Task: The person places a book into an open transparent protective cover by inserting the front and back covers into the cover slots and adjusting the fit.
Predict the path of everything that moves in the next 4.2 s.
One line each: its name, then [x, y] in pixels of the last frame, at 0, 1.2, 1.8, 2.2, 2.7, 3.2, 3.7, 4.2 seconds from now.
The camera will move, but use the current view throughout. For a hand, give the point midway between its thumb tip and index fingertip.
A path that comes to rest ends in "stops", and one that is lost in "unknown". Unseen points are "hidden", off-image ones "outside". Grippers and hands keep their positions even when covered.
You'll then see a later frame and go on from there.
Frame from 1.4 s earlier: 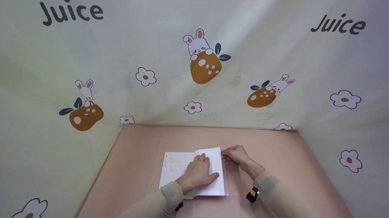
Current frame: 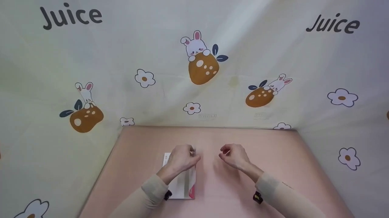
left hand: [194, 157] [170, 159] [166, 170] [172, 170] [185, 180] [186, 180] [184, 176] unknown
right hand: [218, 155] [223, 159] [222, 162] [222, 162] [222, 163] stops

